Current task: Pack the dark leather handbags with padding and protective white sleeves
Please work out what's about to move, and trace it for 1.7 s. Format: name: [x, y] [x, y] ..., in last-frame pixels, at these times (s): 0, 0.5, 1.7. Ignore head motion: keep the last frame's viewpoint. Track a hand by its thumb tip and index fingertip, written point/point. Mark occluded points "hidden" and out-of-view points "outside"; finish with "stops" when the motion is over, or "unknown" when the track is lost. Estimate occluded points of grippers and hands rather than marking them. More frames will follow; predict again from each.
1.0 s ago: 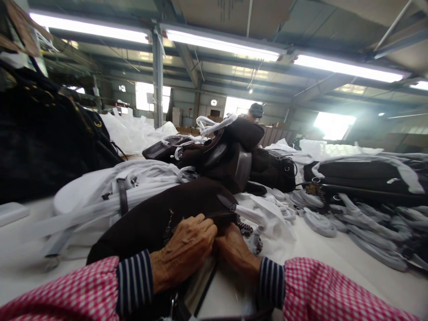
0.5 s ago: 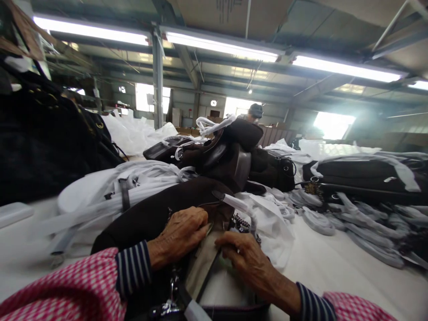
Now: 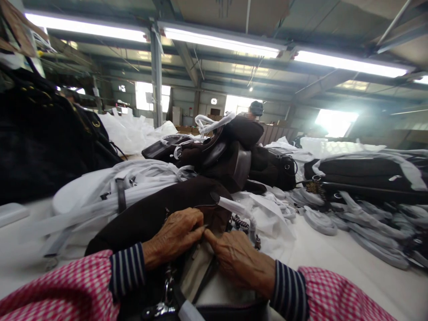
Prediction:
left hand: [203, 229]/[199, 233] [201, 227]/[209, 226] [217, 223]/[225, 217]
right hand: [221, 254]/[208, 240] [207, 259]/[205, 258] [228, 225]/[224, 231]

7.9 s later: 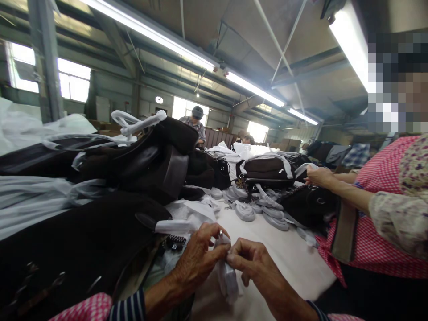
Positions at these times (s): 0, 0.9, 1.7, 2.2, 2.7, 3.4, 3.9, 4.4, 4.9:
left hand: [229, 247]/[230, 246] [233, 242]/[232, 246] [232, 240]/[233, 245] [233, 249]/[231, 244] [232, 242]/[230, 248] [226, 244]/[221, 247] [226, 244]/[226, 238] [231, 252]/[229, 245] [225, 251]/[224, 247]
right hand: [227, 255]/[236, 264] [228, 229]/[237, 238] [228, 228]/[238, 237] [232, 231]/[240, 240] [236, 229]/[246, 238] [228, 230]/[238, 240] [230, 227]/[240, 237] [227, 231]/[237, 242] [227, 228]/[237, 238]

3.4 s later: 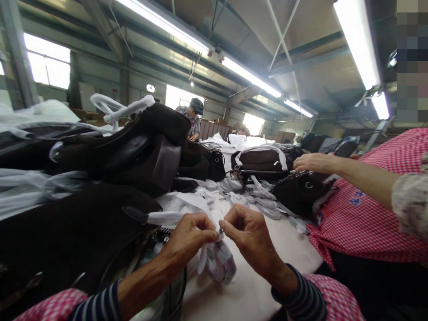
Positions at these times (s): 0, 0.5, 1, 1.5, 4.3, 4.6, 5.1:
coiled strap in white protective sleeve: [217, 259] [218, 258] [216, 261] [218, 258] [213, 247] [212, 260] [193, 281]
left hand: [219, 235]/[213, 238] [219, 235]/[219, 229] [224, 242]/[222, 236] [218, 242]/[216, 238] unknown
right hand: [221, 222]/[230, 231] [223, 218]/[232, 228] [220, 223]/[230, 233] [219, 219]/[230, 228] [209, 239]/[207, 233] [199, 243]/[203, 240] [174, 255]/[181, 257]

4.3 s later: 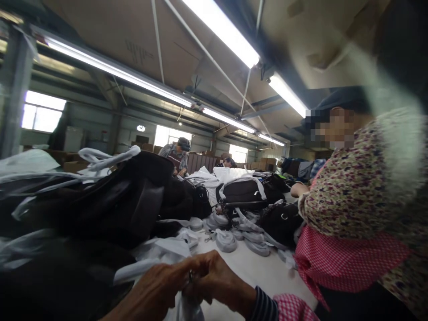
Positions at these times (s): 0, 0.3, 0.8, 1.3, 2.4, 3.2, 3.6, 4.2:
dark leather handbag with beige lining: [67, 290] [67, 290] [67, 290] [67, 290] outside outside outside outside
coiled strap in white protective sleeve: [189, 303] [186, 320] outside outside outside outside outside outside
right hand: [185, 293]/[184, 286] [172, 299]/[178, 295] [142, 320]/outside outside outside outside outside outside

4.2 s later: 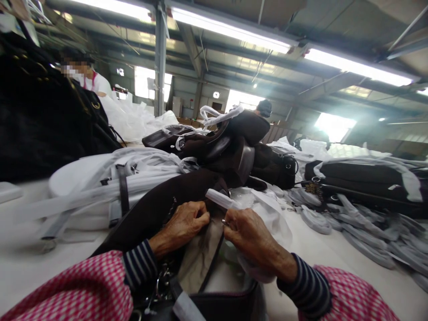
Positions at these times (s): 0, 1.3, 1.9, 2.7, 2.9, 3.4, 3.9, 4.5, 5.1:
left hand: [207, 215]/[203, 222] [205, 225]/[211, 221] [209, 217]/[212, 219] stops

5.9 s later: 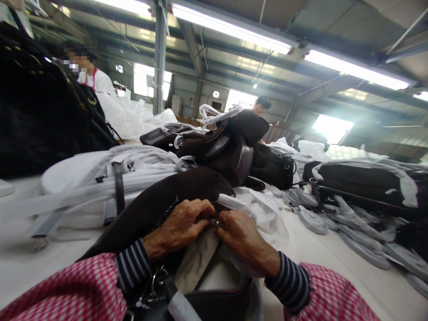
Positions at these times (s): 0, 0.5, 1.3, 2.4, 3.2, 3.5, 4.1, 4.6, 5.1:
left hand: [202, 222]/[212, 219] [202, 220]/[203, 226] [216, 209]/[210, 216] [214, 218]/[213, 221] [217, 215]/[214, 221] [218, 217]/[216, 222] [212, 223]/[214, 226] [214, 222]/[215, 227] [210, 227]/[212, 233]
right hand: [222, 230]/[223, 233] [220, 228]/[220, 231] [228, 226]/[223, 211] [218, 242]/[224, 251] [223, 209]/[224, 212] [220, 210]/[220, 216] [213, 215]/[215, 225] [215, 216]/[218, 228] [216, 224]/[218, 231]

